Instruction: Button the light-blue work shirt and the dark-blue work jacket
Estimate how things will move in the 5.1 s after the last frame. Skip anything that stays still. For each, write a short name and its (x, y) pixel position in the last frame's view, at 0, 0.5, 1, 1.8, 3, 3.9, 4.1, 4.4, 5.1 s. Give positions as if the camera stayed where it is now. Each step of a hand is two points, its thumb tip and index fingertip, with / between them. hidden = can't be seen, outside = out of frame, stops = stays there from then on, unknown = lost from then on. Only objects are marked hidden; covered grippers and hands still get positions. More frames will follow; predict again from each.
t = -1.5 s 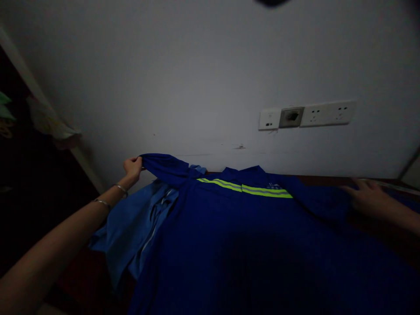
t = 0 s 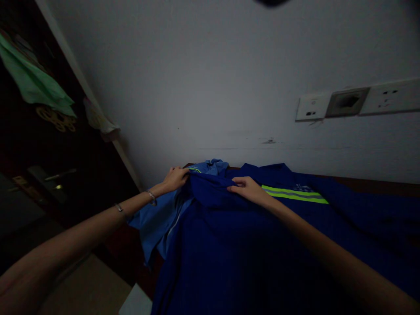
dark-blue work jacket with reflective stripe: (257, 243) (261, 240) (262, 237) (259, 233) (259, 234) (259, 231) stops
left hand: (189, 176)/(192, 176) (221, 159)/(229, 141) (273, 177)/(266, 169) (244, 170)/(244, 170) (242, 170)/(239, 172) (245, 170)/(243, 173) stops
right hand: (228, 190)/(228, 192) (246, 171)/(247, 173) (256, 162)/(254, 165) (247, 175)/(243, 169) (249, 173)/(246, 169) (242, 178)/(241, 167) (245, 176)/(242, 174) (245, 175)/(244, 175) (247, 174)/(251, 182)

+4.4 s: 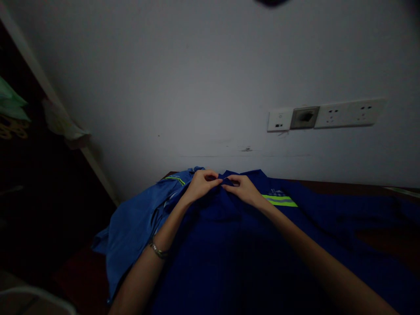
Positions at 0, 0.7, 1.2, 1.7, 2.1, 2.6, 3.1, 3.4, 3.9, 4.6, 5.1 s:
right hand: (223, 186)/(222, 186) (224, 185)/(229, 192) (226, 181)/(223, 181) (225, 183)/(219, 178) (228, 185)/(223, 182) (231, 185)/(227, 183) (232, 178)/(227, 173) (232, 182)/(222, 177) (227, 185)/(221, 181) (227, 185)/(223, 182) (228, 187)/(227, 186)

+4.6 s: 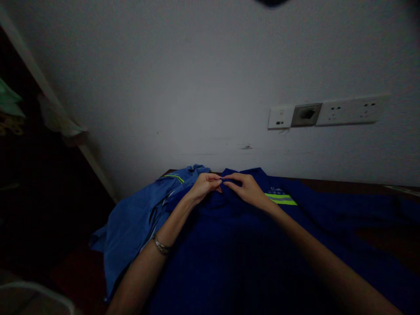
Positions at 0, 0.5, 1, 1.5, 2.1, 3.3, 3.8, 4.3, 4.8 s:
left hand: (224, 183)/(224, 182) (222, 185)/(224, 186) (221, 187)/(225, 188) (224, 186)/(225, 186) (225, 185)/(225, 183) (135, 160)/(133, 156) (210, 208)/(212, 205) stops
right hand: (226, 183)/(222, 180) (228, 185)/(226, 184) (229, 186)/(227, 186) (232, 179)/(231, 180) (233, 178)/(231, 179) (251, 168)/(247, 167) (232, 196)/(227, 196) (212, 202)/(216, 208) (211, 203)/(215, 207)

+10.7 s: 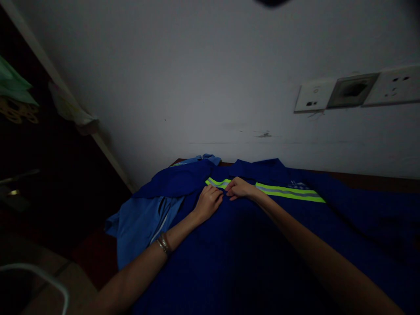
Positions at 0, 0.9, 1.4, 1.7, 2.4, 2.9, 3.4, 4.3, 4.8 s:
right hand: (227, 196)/(225, 194) (228, 195)/(226, 195) (227, 195)/(227, 195) (227, 194)/(227, 194) (222, 187)/(224, 192) (223, 185)/(224, 190) (223, 185)/(225, 190) (230, 193)/(226, 194) (230, 192)/(225, 191)

